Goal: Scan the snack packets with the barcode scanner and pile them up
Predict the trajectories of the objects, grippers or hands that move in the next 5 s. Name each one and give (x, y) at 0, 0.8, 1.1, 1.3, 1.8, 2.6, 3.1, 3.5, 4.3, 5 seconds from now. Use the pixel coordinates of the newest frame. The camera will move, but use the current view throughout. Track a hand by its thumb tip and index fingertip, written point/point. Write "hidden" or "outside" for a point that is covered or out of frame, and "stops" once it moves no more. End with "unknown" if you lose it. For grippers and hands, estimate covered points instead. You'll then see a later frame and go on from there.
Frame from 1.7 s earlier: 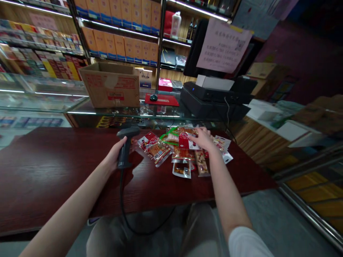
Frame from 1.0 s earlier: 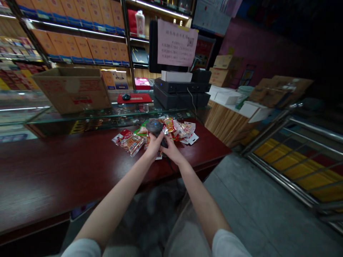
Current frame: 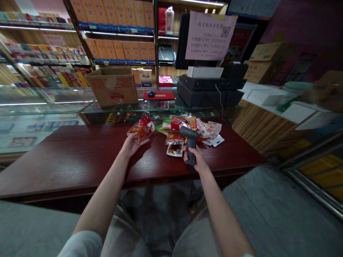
black barcode scanner: (191, 142) (164, 132) (164, 133) (161, 138) (159, 141) (198, 126) (207, 133) (194, 129) (165, 133) (204, 128)
red and clear snack packet: (141, 130) (129, 125) (130, 131) (130, 135) (134, 135) (129, 136) (143, 129) stops
red and clear snack packet: (180, 125) (180, 125) (180, 125) (180, 125) (180, 125) (180, 125) (178, 120) (153, 124) (134, 132) (131, 136)
left hand: (139, 133)/(142, 129) (144, 138)/(138, 131) (135, 139)/(127, 130) (133, 139)/(126, 129) (135, 138)/(133, 131) (145, 134)/(146, 130) (172, 125)/(168, 123) (148, 131)/(145, 125) (134, 132)/(131, 127) (168, 129)/(168, 122)
right hand: (189, 148)/(188, 145) (163, 135)/(164, 137) (164, 138)/(164, 139) (160, 141)/(159, 141) (157, 143)/(155, 143) (196, 128)/(197, 133) (206, 130)/(205, 133) (192, 130)/(193, 135) (162, 135)/(162, 135) (202, 128)/(203, 132)

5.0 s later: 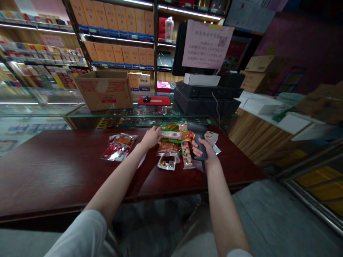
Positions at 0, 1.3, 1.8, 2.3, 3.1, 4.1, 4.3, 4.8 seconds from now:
black barcode scanner: (200, 139) (164, 142) (193, 138) (191, 139) (164, 140) (198, 139) (198, 141) (176, 143)
long pale snack bar: (170, 135) (125, 140) (123, 143) stops
green snack packet: (170, 128) (170, 128) (169, 129) (154, 121) (130, 133) (91, 143) stops
green snack packet: hidden hidden (166, 133) (166, 133) hidden (168, 131) (167, 130) (137, 128)
left hand: (161, 137)/(163, 130) (125, 145)/(123, 136) (164, 131)/(157, 123) (149, 123)/(150, 127) (123, 134)/(125, 141) (163, 132)/(160, 127) (163, 132)/(161, 130) (130, 128)/(128, 125)
right hand: (198, 139)/(198, 144) (161, 144)/(164, 145) (191, 137)/(192, 140) (188, 140)/(190, 145) (162, 141)/(164, 144) (196, 141)/(195, 144) (196, 142)/(193, 142) (175, 144)/(177, 147)

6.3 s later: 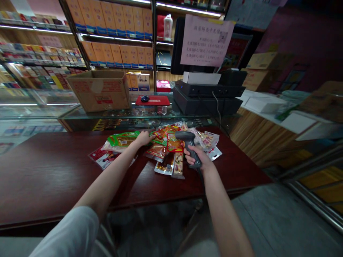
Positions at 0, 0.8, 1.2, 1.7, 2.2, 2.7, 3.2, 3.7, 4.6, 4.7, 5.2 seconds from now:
black barcode scanner: (190, 146) (189, 148) (180, 145) (161, 141) (190, 142) (187, 142) (186, 144) (186, 144) (159, 143) (155, 143) (158, 141)
green snack packet: (158, 141) (132, 135) (137, 130) (133, 132) (120, 141) (109, 141) stops
red and clear snack packet: (156, 151) (156, 151) (156, 151) (156, 151) (156, 151) (156, 152) (136, 123) (147, 142) (111, 130) (110, 130) (108, 128)
left hand: (155, 136)/(150, 137) (114, 131)/(112, 128) (121, 132)/(121, 128) (117, 133)/(118, 130) (111, 136)/(107, 128) (151, 150)/(148, 149) (124, 137)/(121, 135) (143, 150)/(136, 138) (121, 131)/(128, 131) (120, 131)/(127, 130) (119, 132)/(118, 131)
right hand: (188, 146)/(184, 146) (188, 149)/(186, 150) (178, 147)/(181, 153) (158, 143)/(162, 146) (188, 140)/(188, 142) (185, 144)/(187, 146) (184, 145)/(184, 146) (184, 146)/(186, 148) (157, 147)/(158, 146) (152, 146)/(153, 146) (156, 143)/(159, 145)

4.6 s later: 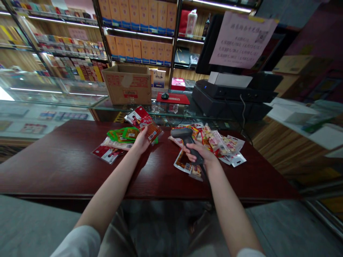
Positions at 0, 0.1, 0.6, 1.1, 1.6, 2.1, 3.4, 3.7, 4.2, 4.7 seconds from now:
black barcode scanner: (188, 142) (184, 141) (187, 139) (218, 143) (218, 144) (220, 145) (206, 140) (221, 141) (222, 142) (213, 144)
red and clear snack packet: (144, 124) (143, 124) (142, 121) (147, 134) (152, 146) stops
orange snack packet: (198, 144) (198, 144) (198, 144) (198, 144) (199, 145) (178, 129) (142, 126) (150, 138) (147, 137) (147, 137)
orange snack packet: (188, 132) (188, 132) (188, 132) (188, 132) (188, 132) (188, 132) (188, 132) (188, 132) (191, 131) (176, 128)
left hand: (149, 125)/(154, 126) (147, 125)/(153, 125) (146, 126)/(143, 125) (149, 130)/(145, 124) (196, 158)/(192, 140) (172, 129)/(175, 128) (143, 135)/(138, 123) (159, 139)/(149, 128) (194, 137)/(186, 130) (172, 137)/(175, 126)
right hand: (186, 145)/(186, 145) (182, 144)/(181, 144) (186, 141)/(187, 144) (217, 144)/(215, 145) (218, 145)/(217, 149) (220, 146)/(217, 149) (203, 139)/(204, 145) (218, 142)/(218, 146) (221, 142)/(218, 145) (210, 145)/(211, 149)

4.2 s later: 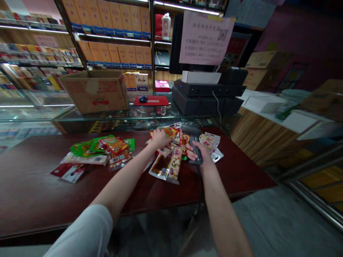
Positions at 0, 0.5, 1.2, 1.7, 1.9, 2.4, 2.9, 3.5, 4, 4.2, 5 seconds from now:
black barcode scanner: (194, 141) (185, 145) (176, 144) (202, 144) (200, 146) (178, 151) (149, 153) (145, 159) (162, 151) (180, 143) (187, 142)
orange snack packet: (168, 133) (149, 132) (107, 142) (99, 147) (99, 147) (99, 147) hidden hidden hidden hidden hidden
orange snack packet: hidden (162, 134) (162, 134) (165, 133) (165, 133) (144, 133) (131, 139) (107, 148) (115, 143) (108, 144) (108, 148)
left hand: (172, 139)/(164, 133) (146, 142)/(147, 130) (108, 149)/(108, 141) (159, 139)/(157, 129) (163, 139)/(159, 134) (138, 131)/(137, 137) unknown
right hand: (192, 142)/(192, 145) (181, 147)/(184, 150) (172, 143)/(176, 147) (200, 146)/(201, 151) (198, 148)/(199, 153) (176, 153)/(178, 155) (146, 155)/(144, 155) (142, 164)/(139, 163) (160, 155)/(158, 155) (178, 144)/(180, 148) (185, 144)/(187, 147)

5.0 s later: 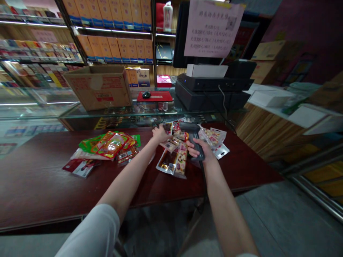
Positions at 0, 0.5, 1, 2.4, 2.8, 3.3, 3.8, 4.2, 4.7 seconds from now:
black barcode scanner: (194, 137) (192, 140) (186, 144) (190, 140) (184, 145) (189, 141) (198, 138) (195, 139) (180, 146)
silver-edged dark snack packet: (167, 128) (157, 128) (142, 146) (101, 144) stops
long pale snack bar: (168, 145) (168, 145) (168, 145) (153, 135) (142, 135) (104, 136) (92, 140) stops
long pale snack bar: hidden (170, 144) (170, 144) (170, 144) (170, 144) (170, 144) (170, 144) (167, 139) (132, 142)
left hand: (172, 137)/(161, 127) (152, 138)/(153, 131) (139, 155)/(141, 147) (146, 139)/(146, 132) (135, 142)/(134, 136) (106, 139)/(102, 136) (154, 140)/(156, 131) (155, 138)/(155, 139) (137, 138)/(139, 140)
right hand: (192, 140)/(193, 143) (190, 142)/(188, 143) (183, 148)/(185, 150) (187, 143)/(189, 145) (180, 148)/(184, 150) (186, 144)/(189, 147) (194, 140)/(197, 143) (191, 142)/(194, 144) (178, 151)/(181, 154)

